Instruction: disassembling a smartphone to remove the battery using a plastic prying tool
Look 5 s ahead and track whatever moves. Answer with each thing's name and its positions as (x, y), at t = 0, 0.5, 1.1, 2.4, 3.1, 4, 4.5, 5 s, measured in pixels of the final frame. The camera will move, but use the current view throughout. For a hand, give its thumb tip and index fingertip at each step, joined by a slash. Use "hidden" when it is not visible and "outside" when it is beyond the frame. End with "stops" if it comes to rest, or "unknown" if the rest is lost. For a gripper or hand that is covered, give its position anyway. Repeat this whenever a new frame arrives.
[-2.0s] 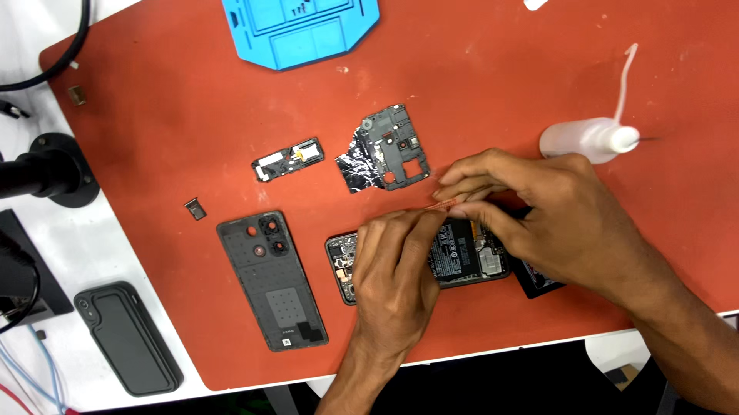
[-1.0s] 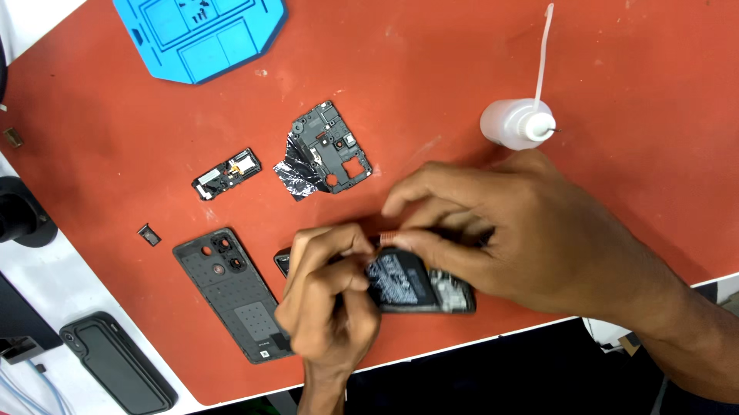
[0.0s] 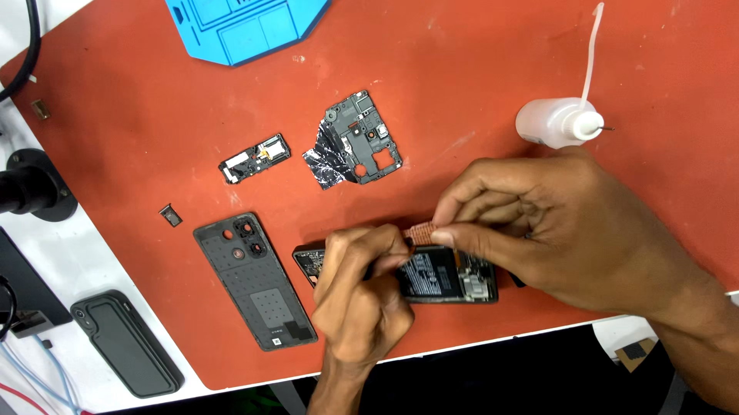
opened smartphone with exposed battery: (396, 274) (382, 262) (375, 249) (365, 258) (363, 258) (369, 257) (370, 254) (375, 252)
left hand: (373, 260)/(377, 295) (362, 242)/(389, 258) (368, 230)/(387, 240) (360, 233)/(382, 219) (366, 227)/(382, 217) (356, 214)/(383, 204) stops
right hand: (438, 246)/(436, 236) (435, 223)/(428, 213) (474, 232)/(498, 217) (401, 211)/(390, 183) (391, 184)/(378, 159) (410, 191)/(391, 159) (405, 185)/(398, 167) (407, 188)/(390, 161)

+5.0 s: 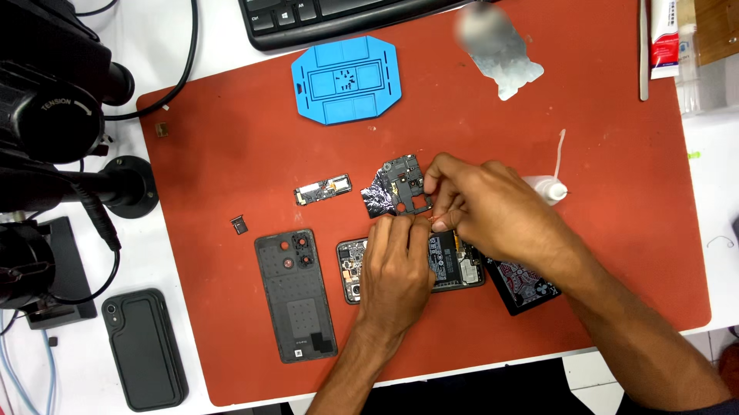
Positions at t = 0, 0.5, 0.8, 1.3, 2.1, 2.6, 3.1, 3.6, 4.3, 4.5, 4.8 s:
opened smartphone with exposed battery: (412, 263) (410, 264) (411, 266) (411, 266) (410, 265) (411, 266) (406, 269) (408, 270) (391, 278) stops
left hand: (402, 233)/(425, 229) (405, 235)/(426, 227) (409, 232)/(425, 231) (409, 236)/(428, 230) (406, 244)/(427, 230) (397, 245)/(420, 235) (419, 291)/(392, 249) (440, 294)/(381, 230) (412, 302)/(373, 247) (421, 294)/(383, 241) (429, 294)/(383, 242)
right hand: (439, 219)/(431, 197) (432, 221)/(438, 195) (443, 226)/(428, 197) (447, 227)/(426, 198) (447, 226)/(425, 193) (444, 240)/(438, 227) (431, 253)/(426, 224) (445, 246)/(389, 231) (442, 246)/(422, 235) (442, 244)/(419, 236) (431, 229)/(416, 232)

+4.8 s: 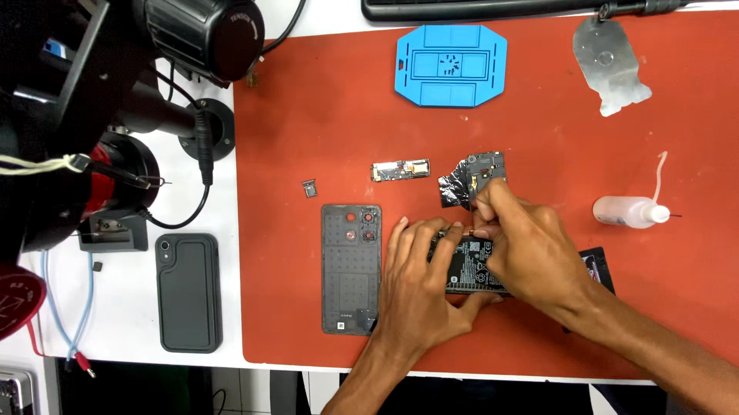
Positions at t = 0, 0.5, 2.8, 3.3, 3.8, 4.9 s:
opened smartphone with exposed battery: (460, 263) (476, 262) hidden hidden (490, 244) (505, 248)
blue plastic prying tool: hidden hidden outside outside outside (581, 213)
right hand: (506, 228)/(495, 227) (493, 230)/(496, 223) outside outside outside (577, 220)/(561, 207)

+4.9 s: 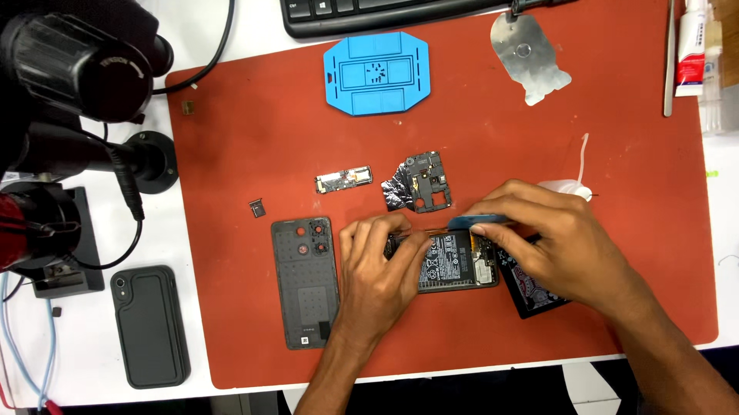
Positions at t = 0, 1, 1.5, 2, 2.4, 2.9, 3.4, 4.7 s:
blue plastic prying tool: (480, 221) (477, 212) (478, 222) (467, 233) (465, 239) (473, 223) (458, 241) (449, 248)
left hand: (426, 235)/(424, 235) (400, 247)/(426, 246) (397, 249)/(425, 245) (408, 233)/(423, 240) (400, 241)/(425, 239) (403, 250)/(425, 241) (407, 245)/(424, 241) (396, 248)/(423, 237)
right hand: (476, 229)/(464, 217) (478, 220)/(474, 204) (480, 228)/(481, 215) (475, 233)/(472, 225) (471, 239)/(466, 229) (475, 231)/(476, 213) (477, 233)/(459, 232) (461, 237)/(448, 232)

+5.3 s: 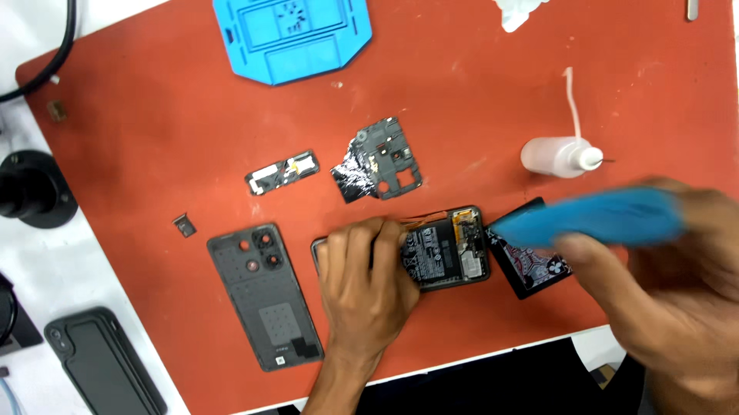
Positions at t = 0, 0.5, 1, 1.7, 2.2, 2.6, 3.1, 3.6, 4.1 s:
opened smartphone with exposed battery: (401, 257) (415, 245) (406, 247) (395, 253) (392, 255) (394, 255) (395, 255) (398, 260) (402, 264)
blue plastic prying tool: (589, 219) (536, 272) (502, 265) (490, 276) (494, 260) (501, 256) (502, 249) stops
left hand: (376, 243)/(399, 232) (415, 227)/(419, 228) (401, 226)/(411, 227) (388, 232)/(404, 226) (398, 226)/(402, 226) (390, 230)/(406, 227) (383, 230)/(405, 227) (377, 236)/(407, 235) (381, 244)/(407, 237)
right hand: (529, 249)/(526, 234) (523, 275)/(565, 259) (483, 261)/(526, 272) (475, 263)/(515, 289) (475, 261)/(509, 273) (487, 258)/(510, 254) (488, 253)/(509, 257) (492, 249)/(510, 252) (491, 252)/(504, 251)

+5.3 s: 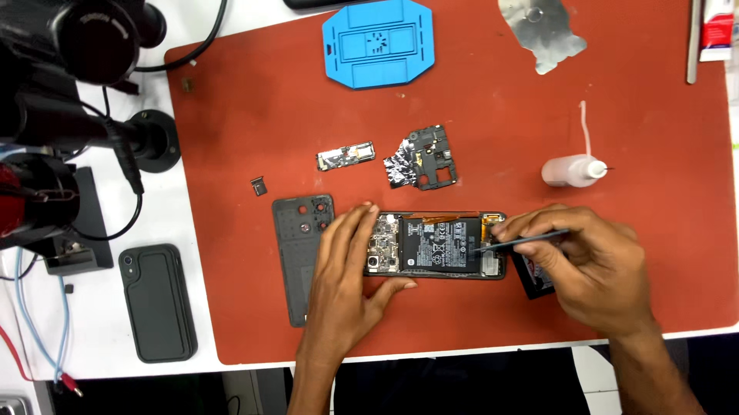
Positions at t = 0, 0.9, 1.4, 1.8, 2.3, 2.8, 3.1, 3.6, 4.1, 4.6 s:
blue plastic prying tool: (522, 241) (533, 280) (526, 288) (519, 303) (515, 283) (507, 282) (495, 275) (508, 287) (512, 282) (516, 282)
left hand: (418, 280)/(369, 205) (447, 228)/(471, 222) (452, 223)/(462, 227) (443, 216)/(463, 225) (457, 210)/(463, 223) (468, 218)/(459, 225) (463, 217)/(459, 225) (465, 211)/(459, 221) (478, 214)/(464, 220) (468, 211)/(467, 217)
right hand: (522, 238)/(531, 233) (529, 275)/(582, 244) (518, 292)/(542, 269) (539, 294)/(528, 285) (525, 285)/(518, 277) (527, 285)/(507, 278) (512, 267)/(498, 274) (529, 305)/(503, 285) (508, 323)/(507, 282) (519, 305)/(511, 281)

